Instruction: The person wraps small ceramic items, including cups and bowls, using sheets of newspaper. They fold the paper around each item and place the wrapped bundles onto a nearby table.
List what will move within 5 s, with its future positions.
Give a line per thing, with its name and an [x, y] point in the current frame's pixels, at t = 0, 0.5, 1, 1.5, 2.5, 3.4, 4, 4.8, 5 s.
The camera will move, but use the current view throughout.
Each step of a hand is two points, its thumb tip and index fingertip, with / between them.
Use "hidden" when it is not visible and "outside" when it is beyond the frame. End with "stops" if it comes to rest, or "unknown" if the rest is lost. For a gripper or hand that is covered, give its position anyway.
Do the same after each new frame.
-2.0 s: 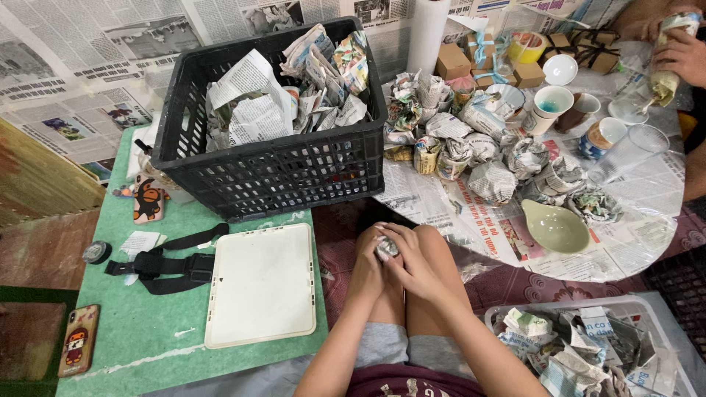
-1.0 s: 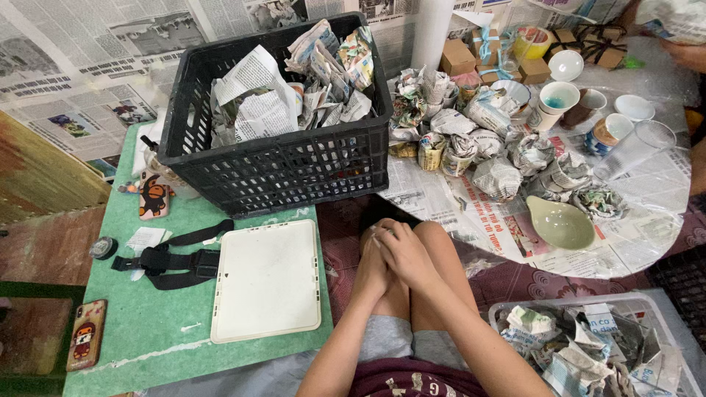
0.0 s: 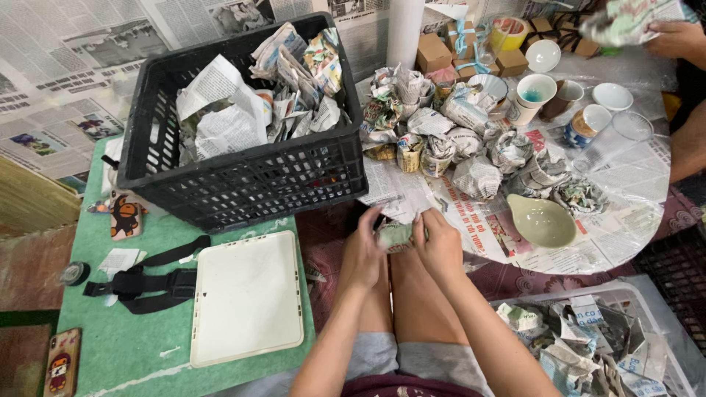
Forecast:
small greenish newspaper-wrapped bundle: [395, 235] [401, 233] [404, 208] [428, 178] [392, 176] [379, 148] [380, 148] [392, 145] hidden
left hand: [387, 238]/[378, 207] [391, 222]/[405, 224] [388, 201]/[407, 204] [416, 174]/[427, 179] [375, 176]/[389, 170] [373, 162]/[381, 157] [376, 166]/[391, 166] [378, 167]/[367, 163] [377, 161]/[367, 157]
right hand: [416, 218]/[420, 223] [402, 216]/[411, 217] [417, 197]/[414, 184] [440, 154]/[439, 141] [388, 153]/[390, 153] [377, 138]/[380, 141] [377, 135]/[383, 140] [390, 146]/[394, 131] [385, 128]/[391, 99]

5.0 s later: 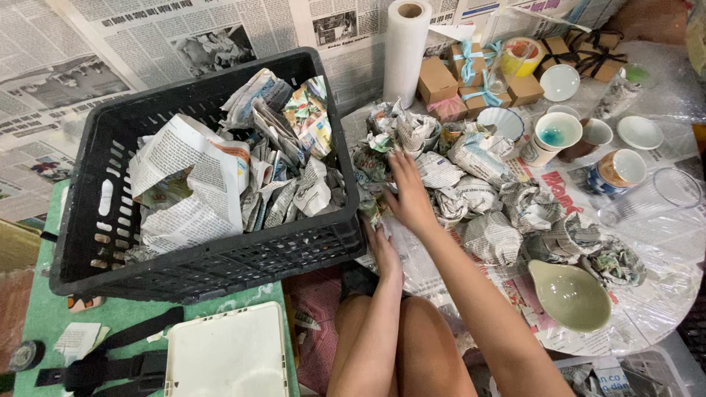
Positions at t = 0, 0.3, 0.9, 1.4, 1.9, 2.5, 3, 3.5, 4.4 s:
small greenish newspaper-wrapped bundle: hidden hidden hidden [552, 161] [527, 159] [540, 162] stops
white teacup with blue center: [557, 131] [557, 131] [557, 131] [557, 131] [557, 131] [558, 130] [557, 167] [447, 264] [448, 268]
left hand: [376, 226]/[364, 216] [373, 222]/[364, 212] [369, 233]/[375, 220] [488, 226]/[490, 203] [502, 197]/[503, 176] [505, 208]/[508, 182] [443, 247]/[443, 228] [428, 273]/[424, 257] outside/[547, 394]
right hand: [386, 189]/[393, 158] [377, 182]/[378, 160] [379, 224]/[374, 201] [549, 167]/[568, 147] [529, 166]/[532, 147] [560, 151]/[560, 146] [565, 209]/[560, 204] [454, 291]/[454, 281] outside

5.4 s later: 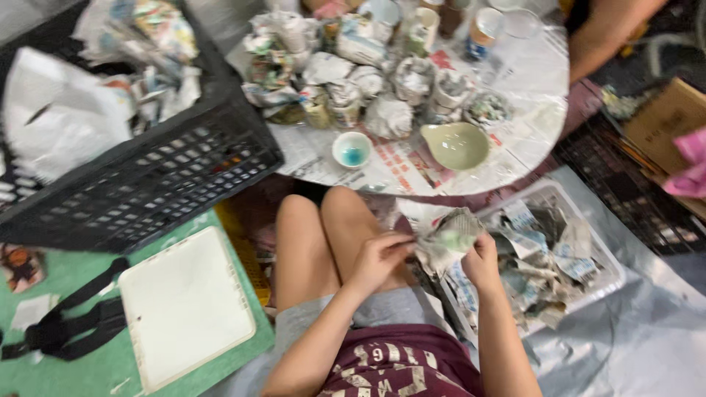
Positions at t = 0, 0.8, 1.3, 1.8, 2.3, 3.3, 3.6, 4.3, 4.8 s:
white teacup with blue center: [352, 150] [352, 150] [352, 150] [352, 150] [352, 150] [358, 160] [327, 230] [302, 242] [298, 246]
newspaper sheet with red lettering: [443, 237] [322, 242] [305, 255] [304, 246] [305, 248] [285, 272] [283, 265] [301, 273] [313, 266]
left hand: [406, 249]/[408, 235] [273, 260]/[265, 248] [272, 281]/[245, 261] [232, 273]/[236, 273] [289, 272]/[263, 263] [353, 276]/[325, 237] [359, 258]/[338, 220] [266, 260]/[250, 243] [273, 270]/[278, 259]
right hand: [461, 238]/[454, 236] [396, 214]/[370, 212] [354, 257]/[357, 229] [379, 219]/[380, 216] [388, 208]/[394, 208] [358, 181]/[362, 172] [353, 249]/[349, 239] [320, 261]/[318, 251] [315, 270]/[312, 262]

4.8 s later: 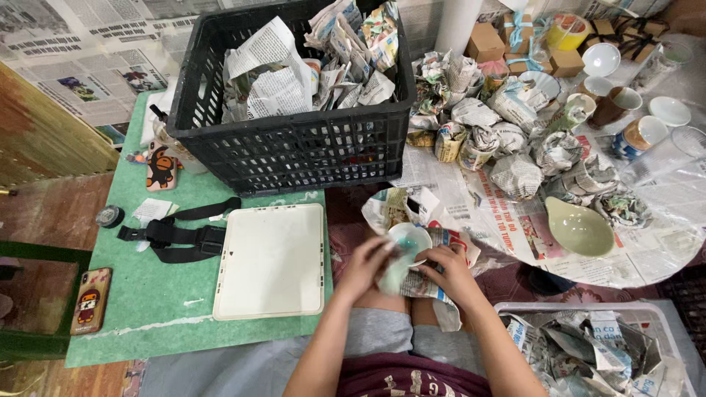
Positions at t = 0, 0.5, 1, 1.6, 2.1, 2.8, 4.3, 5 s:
newspaper sheet with red lettering: [419, 265] [424, 256] [421, 237] [422, 232] [423, 234] [422, 236] [429, 244] [412, 246]
left hand: [386, 251]/[387, 245] [416, 261]/[410, 253] [421, 250]/[417, 249] [416, 263]/[416, 253] [402, 262]/[396, 246] [411, 251]/[391, 233] [421, 260]/[419, 249] [393, 253]/[385, 233]
right hand: [419, 269]/[420, 261] [443, 302]/[449, 255] [443, 262]/[440, 248] [427, 266]/[435, 243] [423, 274]/[427, 251] [417, 274]/[420, 256] [445, 258]/[451, 244] [415, 275]/[422, 245]

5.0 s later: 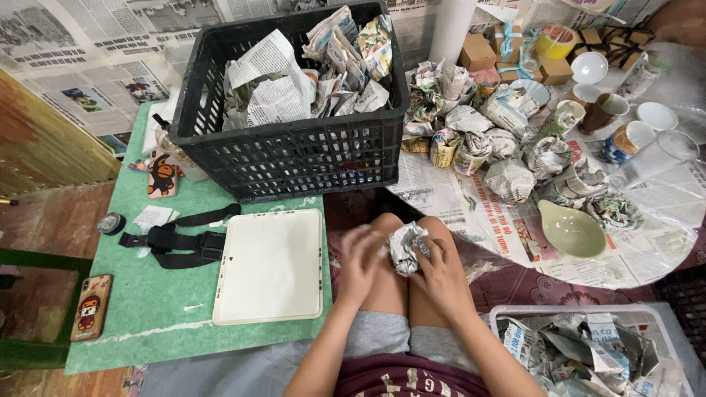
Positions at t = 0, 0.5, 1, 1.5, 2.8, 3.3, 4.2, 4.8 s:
newspaper sheet with red lettering: [407, 247] [412, 245] [412, 244] [415, 243] [471, 226] [475, 219] [482, 135] [475, 95]
left hand: [388, 255]/[380, 235] [402, 265]/[401, 256] [407, 242]/[409, 223] [405, 240]/[409, 223] [466, 199]/[458, 209] [476, 195]/[461, 203] [468, 121]/[473, 126] [452, 111]/[454, 107]
right hand: [410, 276]/[416, 246] [411, 274]/[415, 260] [412, 274]/[410, 261] [417, 277]/[408, 261] [495, 211]/[482, 210] [492, 207]/[485, 207] [501, 130]/[505, 118] [469, 110]/[494, 80]

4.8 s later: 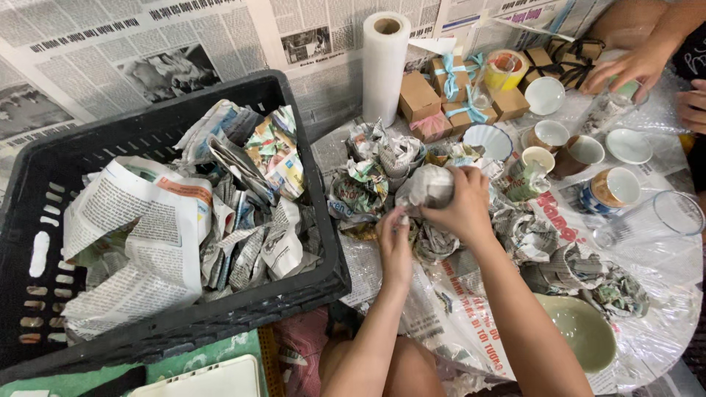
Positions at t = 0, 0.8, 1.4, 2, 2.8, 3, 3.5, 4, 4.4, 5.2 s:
small cream ceramic cup: [537, 162] [537, 162] [537, 162] [537, 162] [537, 160] [559, 132] [496, 291] [460, 317] [451, 304] [464, 315]
left hand: [402, 222]/[403, 208] [453, 268]/[459, 247] [505, 314]/[515, 305] [506, 321]/[518, 310] [501, 319]/[510, 309] [496, 314]/[501, 305] [435, 283]/[436, 295] [443, 310]/[427, 315] [445, 312]/[433, 317] outside
right hand: [424, 212]/[449, 169] [515, 292]/[512, 270] [575, 208]/[581, 188] [514, 165]/[503, 157] [546, 176]/[544, 166] [560, 151]/[563, 143] [507, 323]/[510, 304] [465, 360]/[481, 334] outside outside

